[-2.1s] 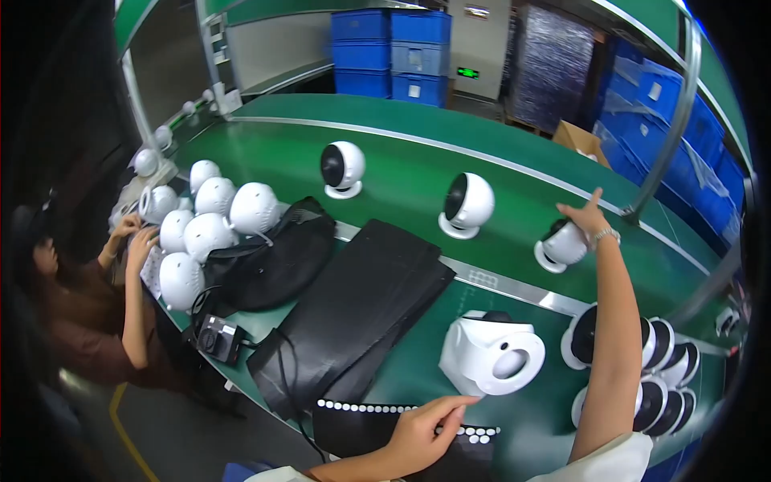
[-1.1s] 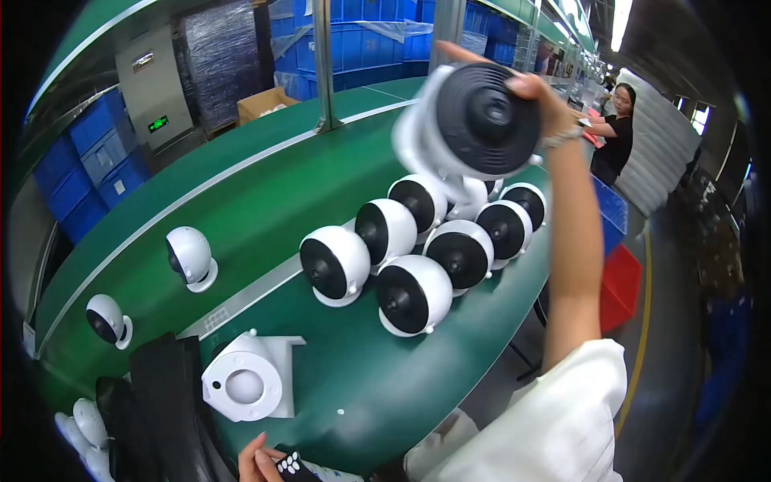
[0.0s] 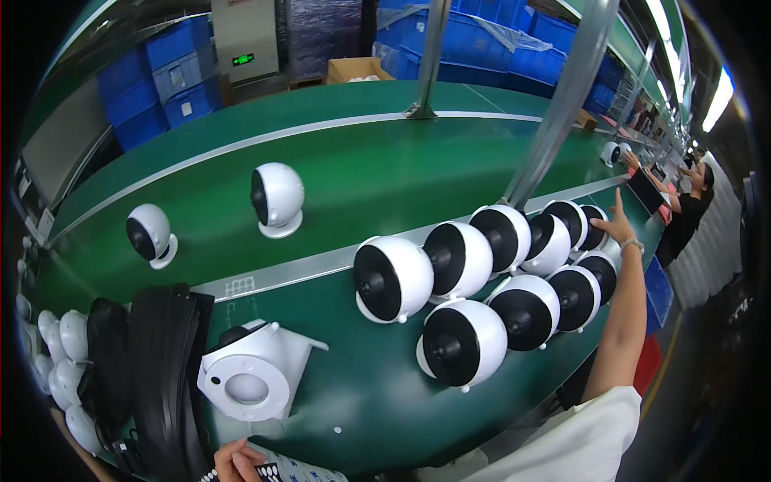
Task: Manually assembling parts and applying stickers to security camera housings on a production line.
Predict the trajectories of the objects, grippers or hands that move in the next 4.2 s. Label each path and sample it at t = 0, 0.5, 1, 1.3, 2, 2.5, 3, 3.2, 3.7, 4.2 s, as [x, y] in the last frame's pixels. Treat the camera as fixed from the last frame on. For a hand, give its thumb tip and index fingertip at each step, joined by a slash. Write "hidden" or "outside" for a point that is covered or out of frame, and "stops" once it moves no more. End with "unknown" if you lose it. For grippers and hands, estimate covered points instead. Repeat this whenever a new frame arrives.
white and black camera housing: [277, 198] [277, 198] [347, 175] [375, 145] [675, 259] [630, 257] hidden hidden hidden [595, 318]
white and black camera housing: [151, 234] [151, 234] [151, 234] [151, 234] [151, 234] [151, 234] [151, 234] [151, 234] [151, 234] [313, 179]
black sticker sheet with white dots: [271, 468] [252, 477] [240, 479] [247, 470] [247, 472] [248, 473] [239, 478] [239, 481] outside [249, 476]
left hand: [236, 452]/[239, 438] [247, 456]/[256, 444] [248, 456]/[253, 443] [244, 454]/[250, 440] [238, 452]/[239, 437] [271, 446]/[268, 432] [269, 448]/[269, 438] [268, 449]/[266, 439] [268, 450]/[268, 437] [251, 439]/[258, 427]
right hand: [594, 223]/[619, 188] [368, 128]/[364, 85] [311, 179]/[357, 125] [382, 100]/[350, 115] [692, 263]/[698, 271] [631, 255]/[646, 253] [595, 203]/[612, 187] [582, 171]/[596, 151] [503, 101]/[509, 45] [294, 177]/[327, 120]

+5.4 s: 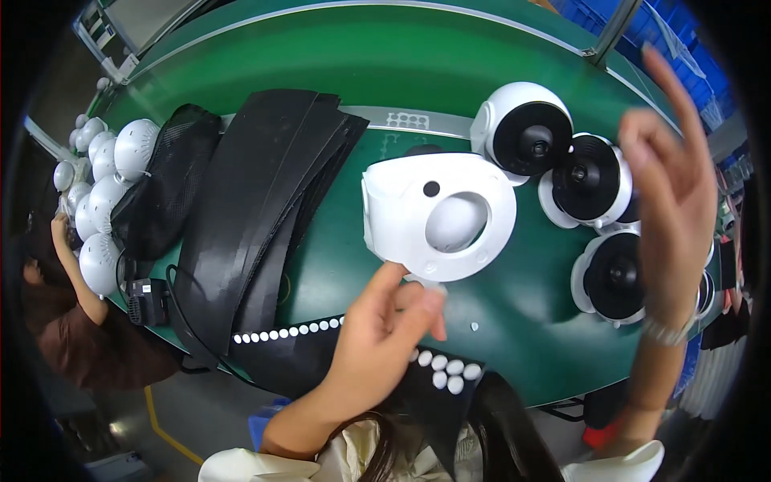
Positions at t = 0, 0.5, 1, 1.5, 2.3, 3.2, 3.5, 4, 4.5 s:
white and black camera housing: [440, 214] [446, 261] [447, 253] [447, 261] [439, 262] [444, 246] stops
black sticker sheet with white dots: [349, 361] [349, 361] [349, 361] [349, 361] [349, 361] [407, 372] [394, 384] [397, 380] [383, 377]
small round black sticker: hidden [506, 253] [500, 254] [497, 254] [501, 236] [509, 208] stops
left hand: [434, 294]/[431, 271] [410, 327]/[432, 318] [401, 323]/[419, 322] [405, 327]/[429, 321] [403, 325]/[415, 322] [446, 388]/[420, 322] [441, 396]/[448, 379] [417, 387]/[445, 371] [425, 377]/[435, 366]
right hand: [621, 143]/[636, 59] [522, 255]/[566, 138] [515, 258]/[573, 143] [532, 247]/[582, 156] [495, 325]/[500, 308] [473, 373]/[482, 350] [467, 400]/[482, 378] [505, 396]/[489, 388] [496, 393]/[501, 396]

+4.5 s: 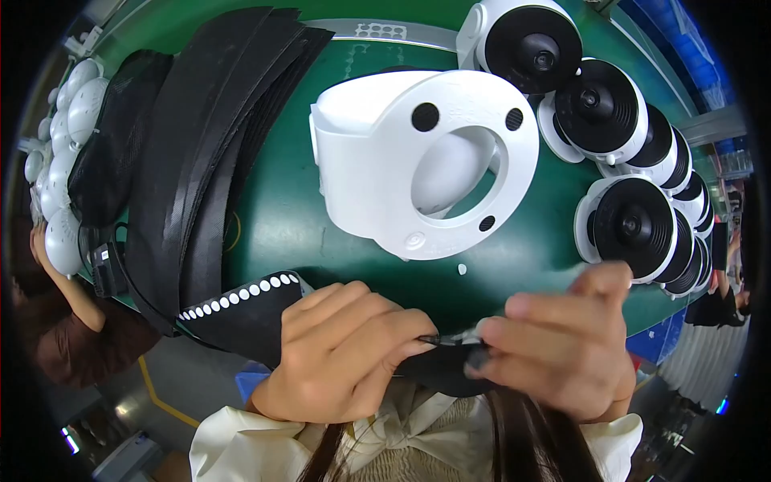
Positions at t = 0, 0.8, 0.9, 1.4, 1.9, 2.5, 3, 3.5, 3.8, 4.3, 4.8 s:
white and black camera housing: [524, 46] [524, 46] [524, 46] [524, 46] [524, 46] [524, 46] [524, 46] [529, 61] [517, 26] [476, 165] [455, 175]
white and black camera housing: [426, 163] [435, 163] [435, 164] [437, 161] [447, 209] outside outside stops
black sticker sheet with white dots: [355, 328] [350, 313] [351, 313] [350, 310] [327, 319] [319, 306] [322, 310] [335, 316] [338, 318] stops
small round black sticker: [477, 358] [431, 244] [431, 247] [442, 247] [427, 291] hidden hidden hidden hidden hidden hidden
left hand: [405, 332]/[417, 318] [430, 320]/[427, 299] [430, 319]/[428, 299] [429, 319]/[427, 304] [437, 345]/[433, 335] [431, 325]/[423, 316] [401, 323]/[404, 310] [414, 331]/[416, 320] [421, 331]/[424, 321] [420, 320]/[423, 305] [417, 310]/[419, 297]
right hand: [496, 358]/[504, 366] [468, 254]/[468, 232] [468, 255]/[467, 231] [496, 218]/[547, 155] [509, 198]/[469, 138] outside [371, 0]/[417, 2] [515, 131]/[509, 101] [512, 84]/[525, 82] [508, 139]/[512, 107] [474, 176]/[499, 145]

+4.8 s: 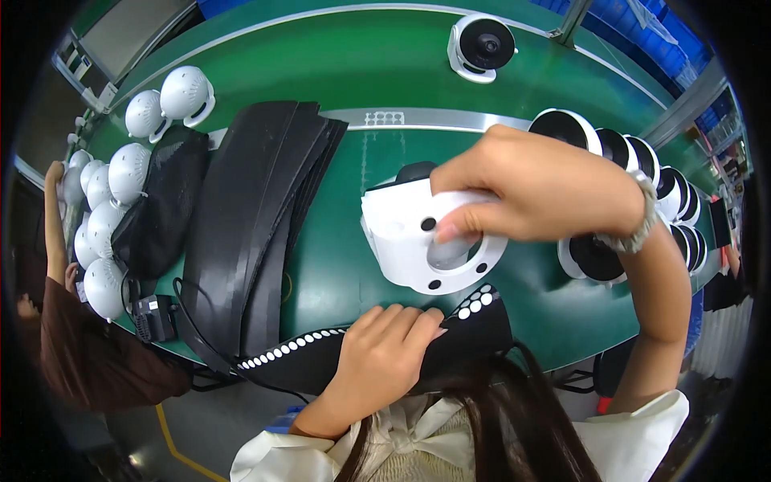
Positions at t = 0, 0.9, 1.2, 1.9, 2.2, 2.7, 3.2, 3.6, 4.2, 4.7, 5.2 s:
white and black camera housing: [434, 229] [577, 104] stops
white and black camera housing: [187, 94] [187, 94] [187, 94] [232, 42] [432, 198] [424, 195] stops
black sticker sheet with white dots: [373, 349] [347, 357] [346, 352] [348, 356] [366, 367] [384, 349] [390, 338] [392, 336] [393, 342] [395, 345] [395, 350]
left hand: [430, 331]/[429, 319] [414, 338]/[419, 315] [413, 322]/[409, 311] [396, 335]/[408, 320] [420, 363]/[442, 350] [423, 318]/[412, 308] [428, 317]/[416, 308] [431, 320]/[423, 307] [440, 341]/[423, 319] [427, 349]/[430, 320] [419, 358]/[436, 336]
right hand: [445, 227]/[460, 204] [354, 97]/[370, 90] [218, 124]/[233, 120] outside/[261, 12] [503, 198]/[477, 206] [478, 293]/[476, 264] [450, 317]/[465, 295] [477, 321]/[460, 299] [466, 325]/[465, 295] [459, 344]/[472, 303] [462, 346]/[473, 326]

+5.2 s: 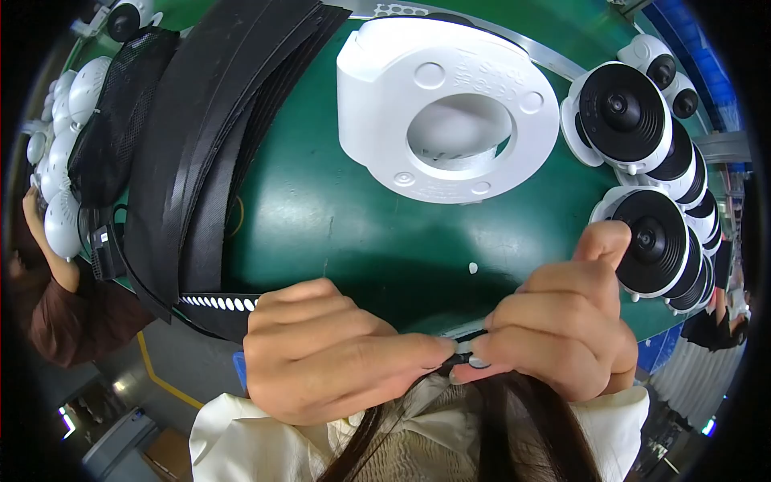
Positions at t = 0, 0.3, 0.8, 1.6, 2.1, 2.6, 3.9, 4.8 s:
white and black camera housing: [446, 108] [446, 108] [446, 108] [446, 108] [431, 107] [425, 107] [453, 100] [453, 100]
white and black camera housing: outside outside outside outside outside outside outside [719, 258]
black sticker sheet with white dots: [367, 334] [372, 331] [379, 328] [374, 332] [311, 306] [311, 306] [360, 311] [411, 245]
left hand: [398, 355]/[428, 339] [405, 355]/[435, 334] [403, 346]/[427, 325] [405, 343]/[424, 329] [416, 259]/[402, 272] [428, 262]/[415, 269] [433, 304]/[444, 298] [381, 268]/[382, 256]
right hand: [460, 355]/[486, 340] [490, 316]/[481, 354] [498, 340]/[465, 355] [478, 336]/[475, 363] [484, 120]/[490, 100] [482, 120]/[491, 98] outside [726, 256]/[732, 253]

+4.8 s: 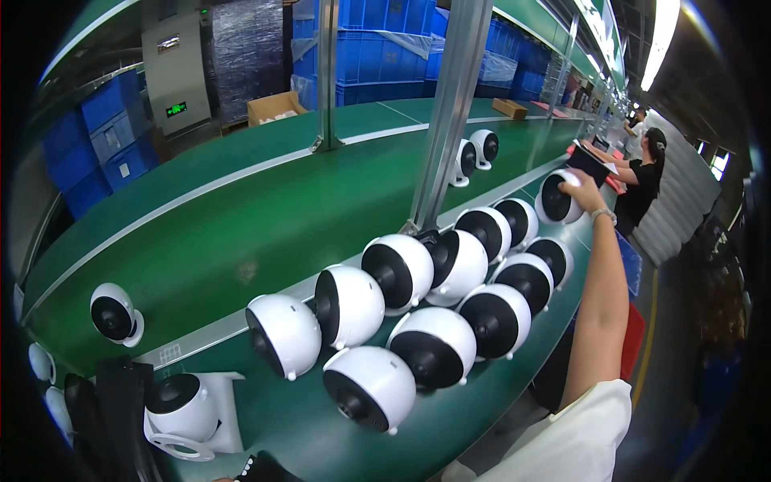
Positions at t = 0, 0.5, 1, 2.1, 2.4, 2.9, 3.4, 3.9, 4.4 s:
black sticker sheet with white dots: [259, 470] outside outside outside outside outside outside outside outside
left hand: outside outside outside/[235, 481] outside outside outside outside outside [213, 456]/[218, 449]
right hand: [563, 186]/[567, 171] [537, 196]/[540, 177] [545, 317]/[531, 289] outside outside outside outside outside [210, 435]/[206, 432]

